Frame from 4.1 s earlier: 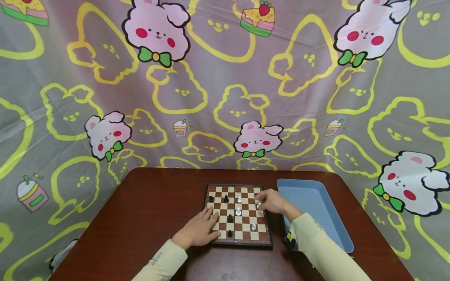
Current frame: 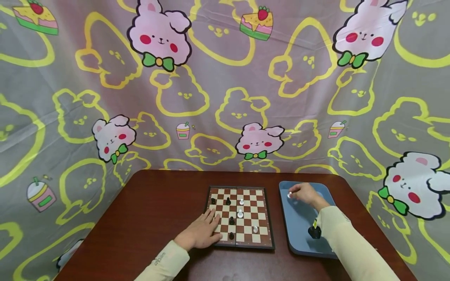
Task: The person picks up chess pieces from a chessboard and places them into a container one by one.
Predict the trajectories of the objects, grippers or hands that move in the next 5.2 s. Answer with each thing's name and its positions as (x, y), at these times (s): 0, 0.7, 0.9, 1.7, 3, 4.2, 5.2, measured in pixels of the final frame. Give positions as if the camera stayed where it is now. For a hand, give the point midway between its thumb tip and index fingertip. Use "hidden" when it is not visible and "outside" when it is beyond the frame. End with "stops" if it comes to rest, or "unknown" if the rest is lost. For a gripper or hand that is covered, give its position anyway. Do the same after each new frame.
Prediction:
white chess knight: (255, 229) (255, 229) (255, 229) (255, 229) (256, 227) (263, 207) (285, 194)
right hand: (289, 195) (287, 194) (282, 196) (263, 216) (254, 231) (260, 209) (283, 196)

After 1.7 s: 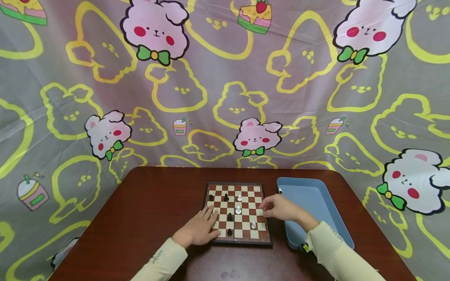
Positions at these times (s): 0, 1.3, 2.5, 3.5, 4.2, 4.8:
white chess knight: (253, 225) (254, 224) (261, 204) (283, 191) (291, 192) (291, 195)
right hand: (261, 213) (252, 228) (258, 206) (281, 193) (289, 195) (291, 196)

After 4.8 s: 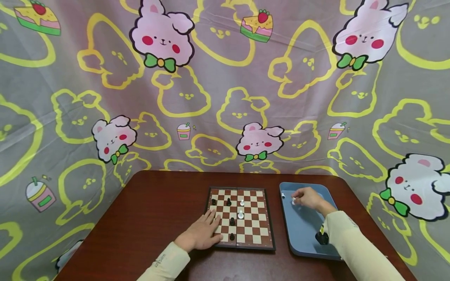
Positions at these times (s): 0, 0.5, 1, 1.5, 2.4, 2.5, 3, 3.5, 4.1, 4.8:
tall white chess piece: (240, 215) (240, 215) (240, 215) (240, 215) (240, 215) (240, 215) (241, 213) (240, 213) (242, 211) (250, 202)
right hand: (293, 201) (293, 200) (279, 198) (266, 202) (247, 212) (245, 212) (240, 215) (239, 215) (241, 213) (249, 204)

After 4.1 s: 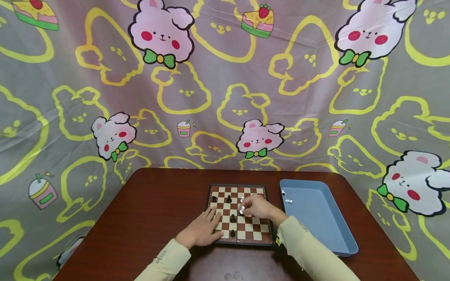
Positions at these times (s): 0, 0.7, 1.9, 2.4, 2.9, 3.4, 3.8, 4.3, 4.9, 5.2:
tall white chess piece: (242, 210) (251, 201) (280, 195) (290, 197) (297, 202) (296, 206) stops
right hand: (241, 212) (249, 203) (277, 196) (288, 198) (295, 204) (297, 205) (298, 204) (294, 199) (273, 197) (264, 198)

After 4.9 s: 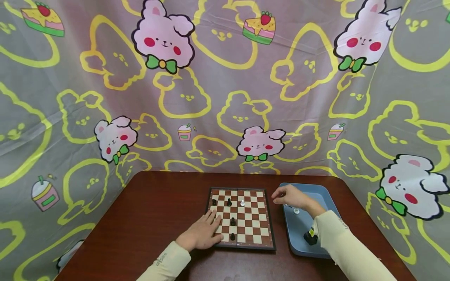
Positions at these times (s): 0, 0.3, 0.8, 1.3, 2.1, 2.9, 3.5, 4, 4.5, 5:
white chess pawn: (243, 203) (243, 203) (243, 203) (243, 203) (242, 202) (246, 200) (256, 196) (268, 193) (282, 194) (297, 195)
right hand: (273, 200) (264, 202) (252, 204) (246, 204) (240, 203) (244, 201) (254, 197) (266, 195) (281, 194) (296, 196)

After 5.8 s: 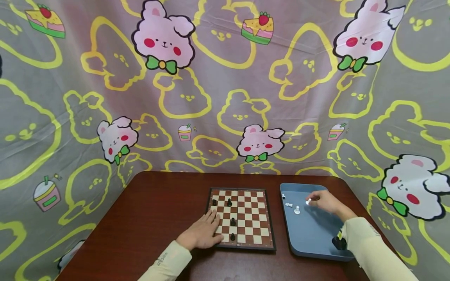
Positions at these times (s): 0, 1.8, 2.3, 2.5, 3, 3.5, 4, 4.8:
white chess pawn: (308, 201) (303, 192) stops
right hand: (307, 204) (272, 208) (254, 224) (248, 228) (237, 236) (232, 239) stops

